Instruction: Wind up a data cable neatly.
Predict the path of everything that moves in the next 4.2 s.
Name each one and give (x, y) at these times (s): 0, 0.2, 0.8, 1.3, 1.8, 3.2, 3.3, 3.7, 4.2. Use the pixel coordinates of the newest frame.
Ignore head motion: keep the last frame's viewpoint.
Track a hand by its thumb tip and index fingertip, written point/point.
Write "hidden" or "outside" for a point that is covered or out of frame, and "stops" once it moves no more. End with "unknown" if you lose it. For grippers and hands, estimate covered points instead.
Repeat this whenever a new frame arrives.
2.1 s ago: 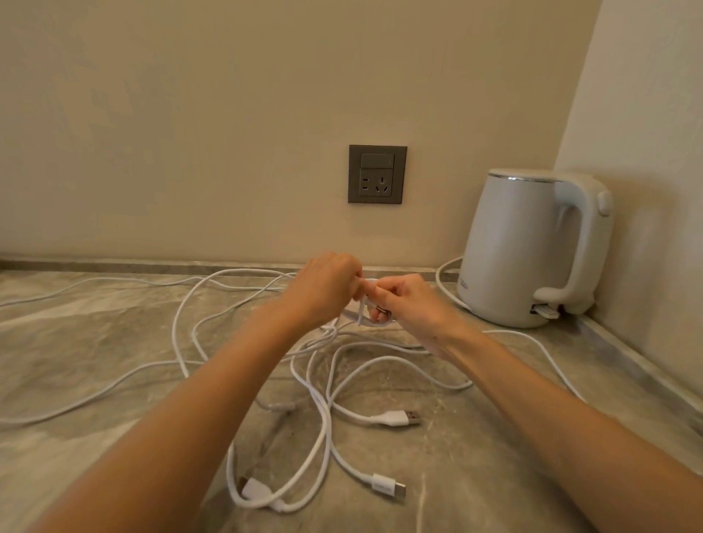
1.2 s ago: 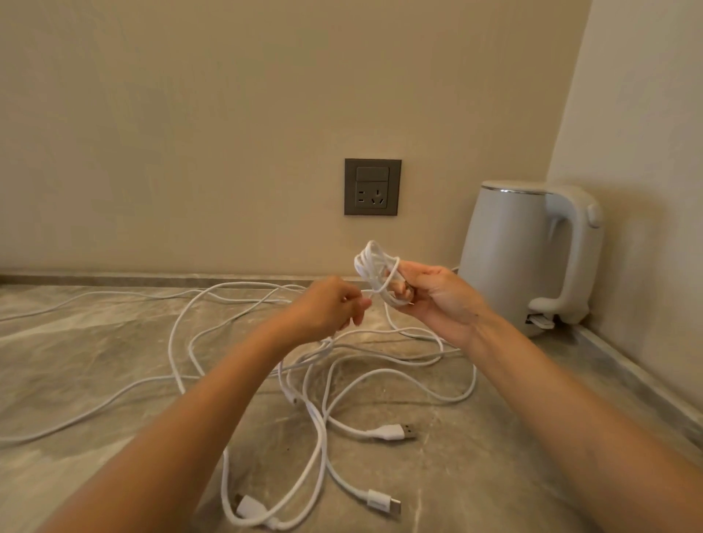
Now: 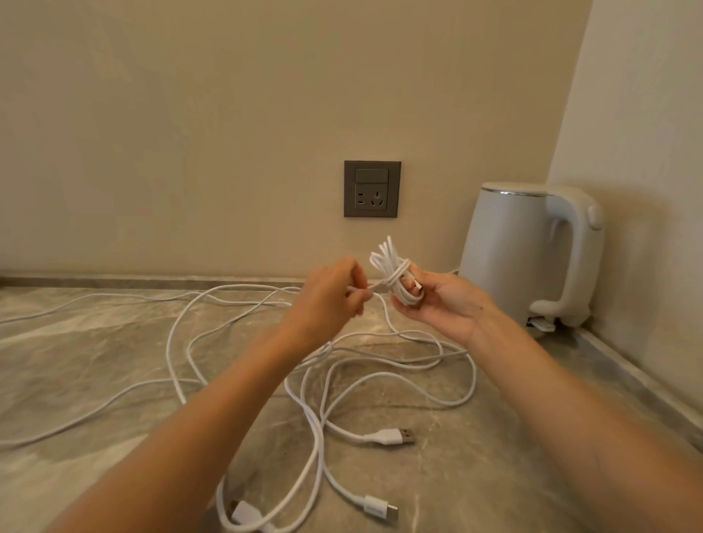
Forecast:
white data cable: (395, 275) (396, 293) (382, 326) (372, 337) (387, 339) (380, 294) (374, 297) (372, 292) (269, 299)
left hand: (370, 287)/(364, 288) (384, 299)/(383, 291) (370, 326)/(368, 309) (364, 328)/(358, 327) (377, 339)/(378, 346) (382, 299)/(350, 284) (382, 307)/(360, 294) (370, 276)/(372, 280) (254, 254)/(256, 277)
right hand: (402, 266)/(394, 266) (396, 287)/(394, 289) (379, 316)/(370, 316) (374, 320)/(373, 337) (381, 321)/(389, 327) (388, 291)/(391, 292) (384, 292)/(386, 295) (380, 284)/(382, 285) (282, 284)/(266, 293)

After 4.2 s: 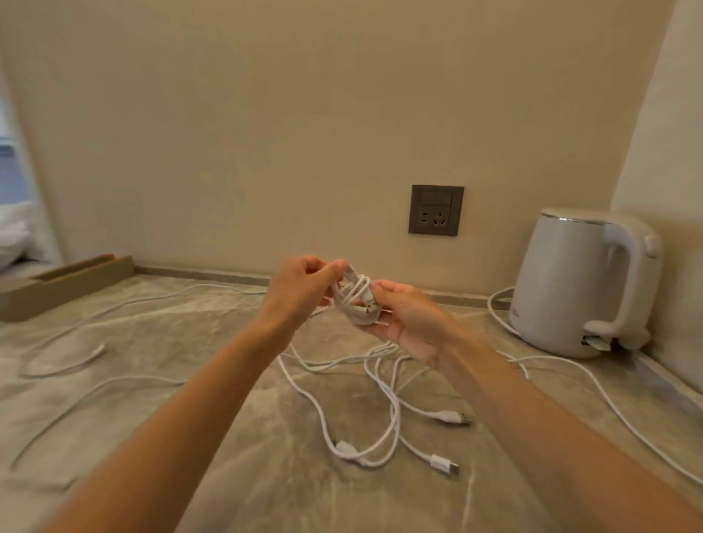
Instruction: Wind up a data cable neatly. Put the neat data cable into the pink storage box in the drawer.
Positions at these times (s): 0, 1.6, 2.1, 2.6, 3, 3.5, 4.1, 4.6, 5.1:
white data cable: (368, 355) (368, 355) (368, 355) (368, 355) (368, 355) (368, 355) (368, 355) (523, 348) (534, 351)
right hand: (363, 285)/(352, 291) outside outside outside outside outside (504, 363)/(489, 363) (634, 437)/(638, 442) (594, 402)/(599, 394)

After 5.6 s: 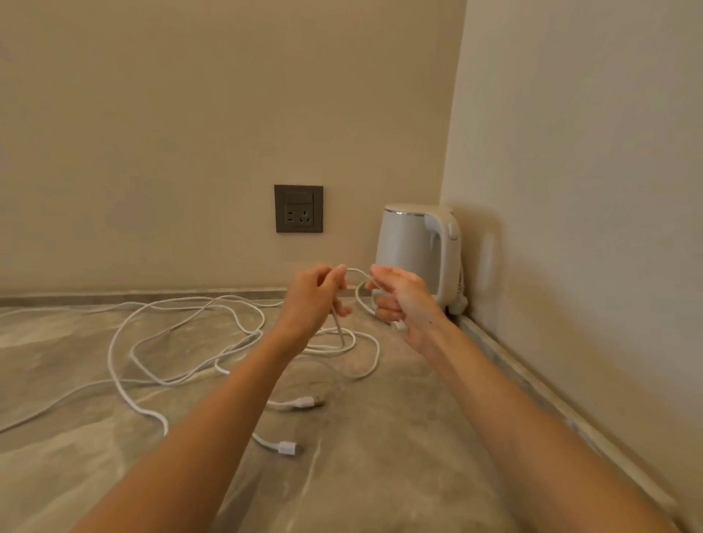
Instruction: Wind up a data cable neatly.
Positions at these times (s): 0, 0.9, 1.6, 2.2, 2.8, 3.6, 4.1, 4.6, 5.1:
white data cable: (354, 270) (324, 319) (356, 303) (341, 269) (368, 282) (350, 273) (351, 296) (372, 272) (362, 277)
left hand: (344, 268)/(348, 290) (330, 291)/(329, 299) (350, 300)/(334, 320) (317, 234)/(314, 248) (350, 300)/(343, 322) (329, 241)/(317, 261) (322, 263)/(325, 279) (348, 297)/(339, 319) (340, 300)/(335, 308)
right hand: (370, 269)/(371, 276) (349, 219)/(336, 250) (366, 211)/(340, 246) (342, 224)/(334, 278) (380, 221)/(361, 236) (346, 220)/(329, 280) unknown

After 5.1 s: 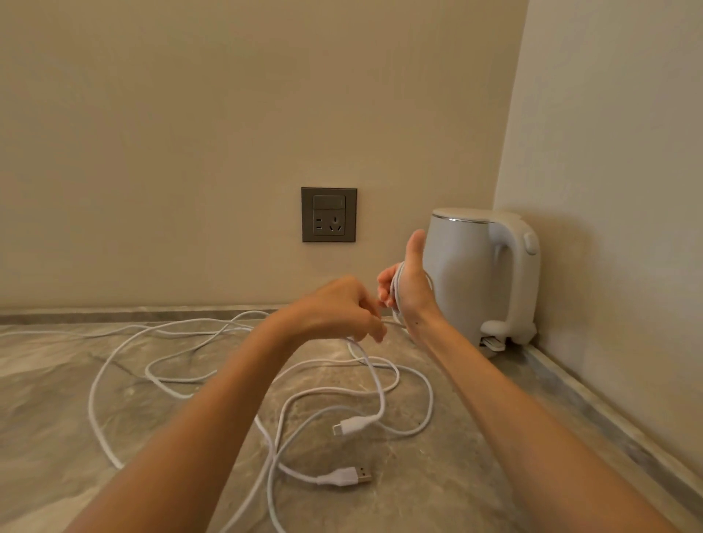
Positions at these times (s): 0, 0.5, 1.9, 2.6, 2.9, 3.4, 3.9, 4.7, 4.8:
white data cable: (397, 291) (381, 310) (395, 297) (369, 298) (372, 295) (376, 301) (364, 270) (350, 269) (362, 264)
left hand: (385, 331)/(379, 340) (370, 273)/(350, 276) (373, 279)/(362, 299) (363, 269)/(371, 296) (373, 257)/(375, 303) (374, 254)/(366, 309) (351, 241)/(351, 278) (312, 221)/(324, 247) (327, 225)/(339, 252)
right hand: (418, 233)/(377, 285) (383, 244)/(379, 322) (403, 237)/(381, 305) (374, 234)/(383, 285) unknown

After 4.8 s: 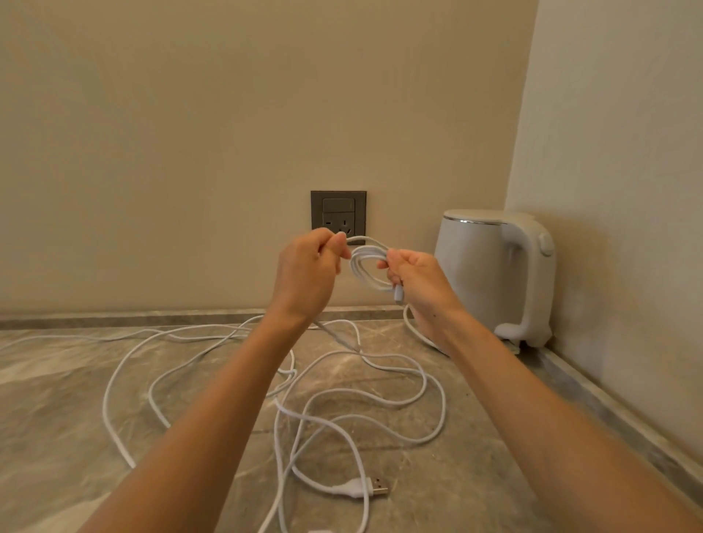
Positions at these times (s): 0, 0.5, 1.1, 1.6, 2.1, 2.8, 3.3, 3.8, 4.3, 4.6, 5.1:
white data cable: (373, 267) (404, 239) (371, 315) (360, 310) (380, 264) (378, 257) (387, 264) (385, 274) (389, 284) (385, 290) (384, 297)
left hand: (338, 229)/(350, 256) (385, 279)/(384, 305) (347, 293)/(339, 307) (357, 255)/(347, 276) (376, 284)/(377, 287) (377, 282)/(378, 268) (393, 280)/(377, 277) (387, 272)/(373, 280) (396, 283)/(372, 291) (386, 287)/(369, 310) (376, 277)/(372, 299)
right hand: (390, 249)/(374, 268) (422, 231)/(423, 237) (376, 291)/(372, 304) (366, 294)/(364, 308) (397, 256)/(392, 257) (384, 253)/(367, 252) (382, 264)/(370, 264) (380, 282)/(372, 281) (387, 294)/(380, 288) (392, 295)/(381, 295) (371, 299)/(367, 304)

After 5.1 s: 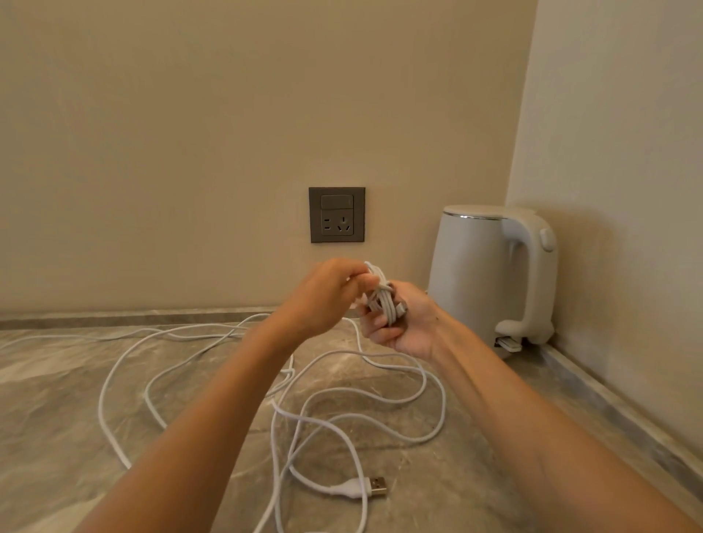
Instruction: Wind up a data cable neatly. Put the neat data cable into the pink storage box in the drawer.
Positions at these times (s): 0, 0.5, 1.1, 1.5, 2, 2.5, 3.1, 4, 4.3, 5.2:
white data cable: (382, 293) (382, 292) (391, 291) (395, 289) (394, 281) (388, 287) (298, 324) hidden hidden hidden
left hand: (374, 274)/(371, 296) (372, 263)/(364, 278) (387, 290)/(376, 304) (383, 283)/(383, 298) (385, 268)/(384, 282) (373, 277)/(364, 302) (271, 305)/(279, 321) unknown
right hand: (370, 296)/(366, 301) (359, 282)/(359, 295) (371, 288)/(379, 302) (371, 291)/(385, 303) (376, 284)/(376, 296) (383, 289)/(373, 292) (314, 322)/(294, 323) unknown

